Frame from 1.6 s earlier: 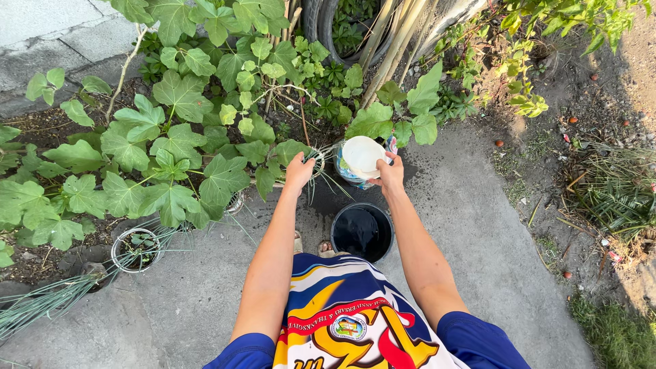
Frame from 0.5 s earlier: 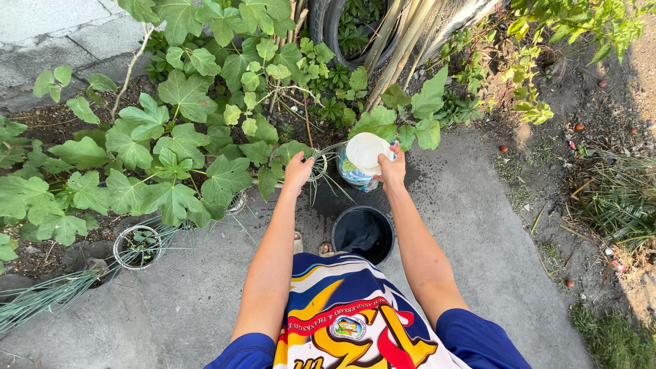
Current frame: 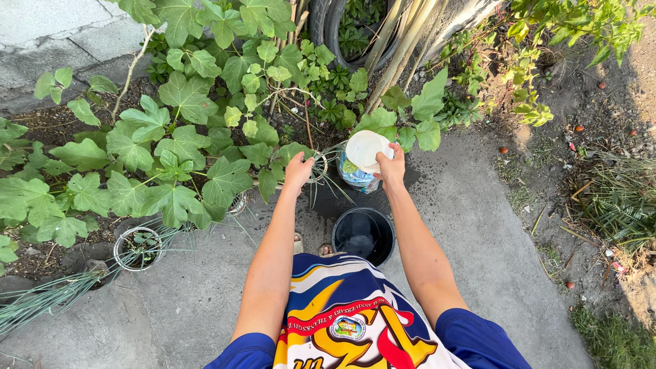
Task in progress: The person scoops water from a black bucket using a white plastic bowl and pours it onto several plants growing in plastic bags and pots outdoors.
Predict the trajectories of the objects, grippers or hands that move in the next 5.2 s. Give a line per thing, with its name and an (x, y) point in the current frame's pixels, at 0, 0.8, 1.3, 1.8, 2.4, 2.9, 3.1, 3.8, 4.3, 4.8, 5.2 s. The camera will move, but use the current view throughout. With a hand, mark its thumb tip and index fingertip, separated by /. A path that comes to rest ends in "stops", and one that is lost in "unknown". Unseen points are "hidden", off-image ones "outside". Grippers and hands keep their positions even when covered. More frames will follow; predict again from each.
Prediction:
white plastic bowl: (369, 151) (370, 144) (371, 141) (368, 136) (365, 130) (382, 202) (384, 229) (367, 235) (352, 230) (341, 217) (294, 190)
left hand: (312, 158)/(301, 151) (310, 158)/(299, 151) (311, 159)/(301, 152) (310, 160)/(300, 153) (306, 170)/(297, 164) (333, 206)/(325, 198) (344, 225)/(334, 217) (350, 233)/(344, 221) (339, 232)/(335, 221) (278, 241)/(268, 233) (225, 238)/(221, 231)
right hand: (378, 156)/(391, 144) (375, 151)/(393, 137) (371, 149)/(392, 133) (363, 148)/(385, 129) (367, 143)/(387, 139) (389, 216)/(395, 207) (391, 237)/(401, 234) (357, 240)/(372, 230) (359, 237)/(363, 229) (355, 229)/(356, 212) (314, 199)/(310, 183)

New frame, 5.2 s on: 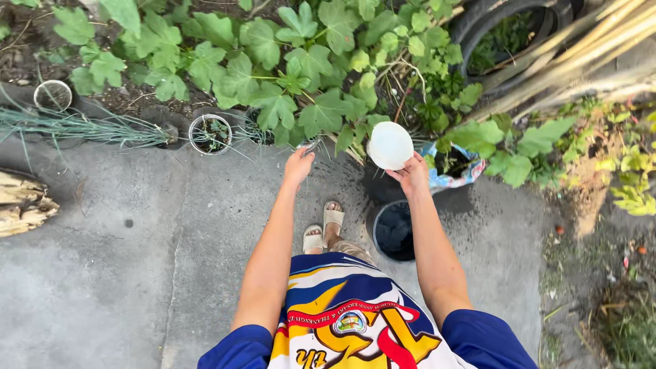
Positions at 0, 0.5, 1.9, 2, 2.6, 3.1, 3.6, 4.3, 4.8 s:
white plastic bowl: (391, 146) (362, 117) (349, 110) (349, 110) (350, 109) (350, 106) (354, 103) (354, 94) (353, 87)
left hand: (313, 154)/(307, 148) (298, 117)/(287, 112) (293, 108)/(284, 104) (293, 108)/(285, 105) (294, 109)/(286, 106) stops
right hand: (405, 161)/(406, 148) (379, 126)/(379, 115) (365, 118)/(371, 107) (366, 117)/(372, 105) (365, 115)/(373, 102) (363, 112)/(374, 100) (363, 109)/(376, 95) (358, 102)/(377, 87) (355, 96)/(375, 77)

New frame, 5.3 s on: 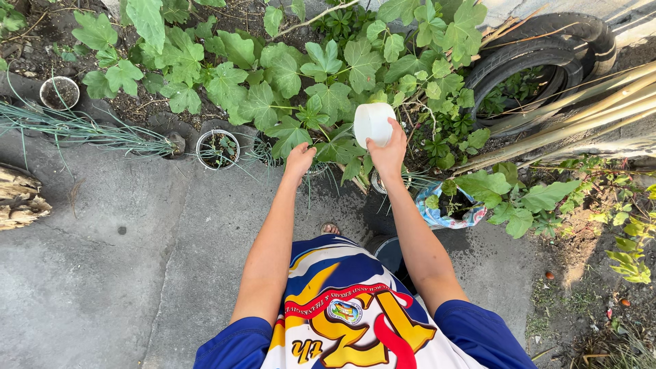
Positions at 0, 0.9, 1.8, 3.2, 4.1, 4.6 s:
white plastic bowl: (374, 125) (383, 134) (416, 291) (396, 270) (372, 191) (368, 173)
left hand: (314, 148)/(305, 143) (326, 155)/(319, 147) (390, 262)/(384, 250) (374, 256)/(369, 243) (310, 211)/(300, 200) (314, 175)/(304, 166)
right hand: (369, 141)/(391, 118) (386, 154)/(402, 150) (425, 294)/(436, 293) (403, 283)/(409, 268) (387, 207)/(390, 187) (382, 184)/(389, 168)

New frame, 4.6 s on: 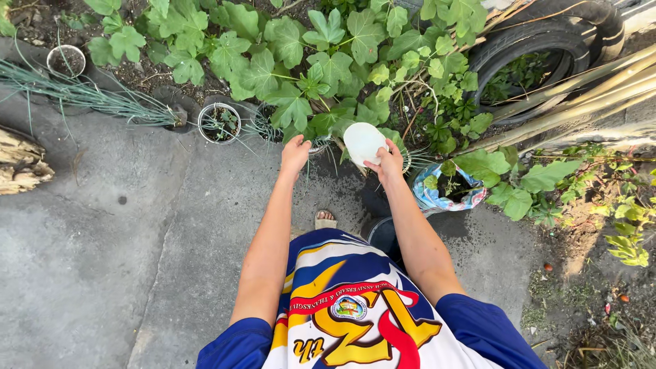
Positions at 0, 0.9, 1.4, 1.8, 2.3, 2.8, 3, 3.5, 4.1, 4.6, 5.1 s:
white plastic bowl: (365, 144) (365, 134) (372, 128) (375, 127) (376, 122) (379, 114) (380, 110) (384, 98) (376, 108) (384, 212) (409, 267)
left hand: (311, 138)/(302, 131) (306, 124)/(299, 118) (310, 126)/(303, 121) (314, 127)/(307, 122) (317, 127)/(311, 121) (316, 126)/(310, 120) (316, 126)/(310, 121) (315, 127)/(310, 122) (318, 132)/(314, 125) (353, 187)/(351, 178) (386, 239)/(380, 228)
right hand: (378, 154)/(386, 140) (375, 142)/(387, 129) (380, 137)/(394, 124) (384, 137)/(397, 124) (383, 132)/(398, 119) (377, 125)/(395, 110) (375, 123)/(395, 106) (371, 117)/(391, 97) (384, 122)/(399, 123) (387, 224)/(390, 220) (416, 267)/(425, 273)

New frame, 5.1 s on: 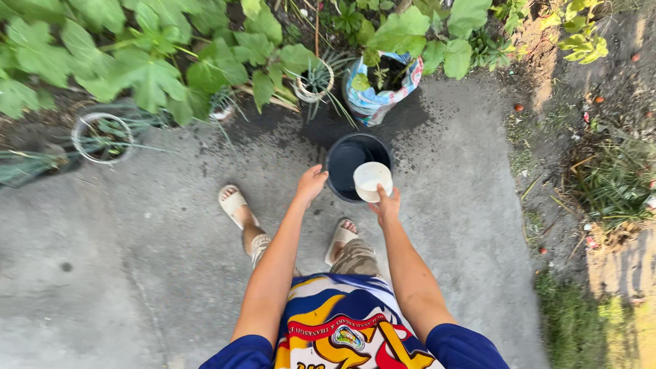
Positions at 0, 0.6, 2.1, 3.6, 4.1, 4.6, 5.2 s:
white plastic bowl: (372, 181) (364, 172) (305, 158) (162, 90) (162, 81) (162, 78) (153, 67)
left hand: (330, 168)/(323, 160) (351, 175)/(343, 165) (258, 196)/(244, 187) (93, 123)/(88, 119) (90, 115)/(87, 111) stops
right hand: (378, 179)/(392, 178) (357, 177)/(373, 159) (324, 168)/(323, 149) (174, 95)/(189, 75) (171, 86)/(189, 67) (168, 79)/(188, 60) (154, 65)/(178, 46)

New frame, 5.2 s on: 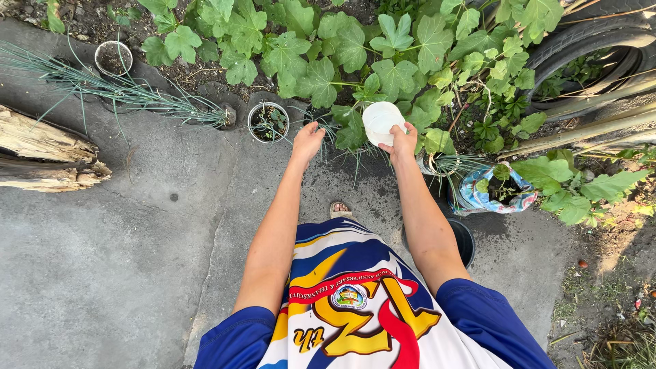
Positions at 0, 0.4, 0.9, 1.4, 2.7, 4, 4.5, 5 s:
white plastic bowl: (383, 124) (382, 119) (382, 115) (387, 112) (398, 92) (453, 277) (445, 257) (422, 241)
left hand: (323, 130)/(315, 122) (323, 127)/(316, 119) (325, 122)/(318, 116) (322, 122)/(315, 116) (329, 123)/(321, 116) (427, 251)/(422, 241) (447, 257)/(440, 245) (436, 252)/(433, 239)
right hand: (391, 127)/(406, 119) (389, 123)/(404, 116) (387, 120)/(402, 112) (387, 116)/(407, 109) (384, 109)/(408, 90) (464, 292)/(465, 284) (442, 257)/(460, 256) (425, 242)/(434, 239)

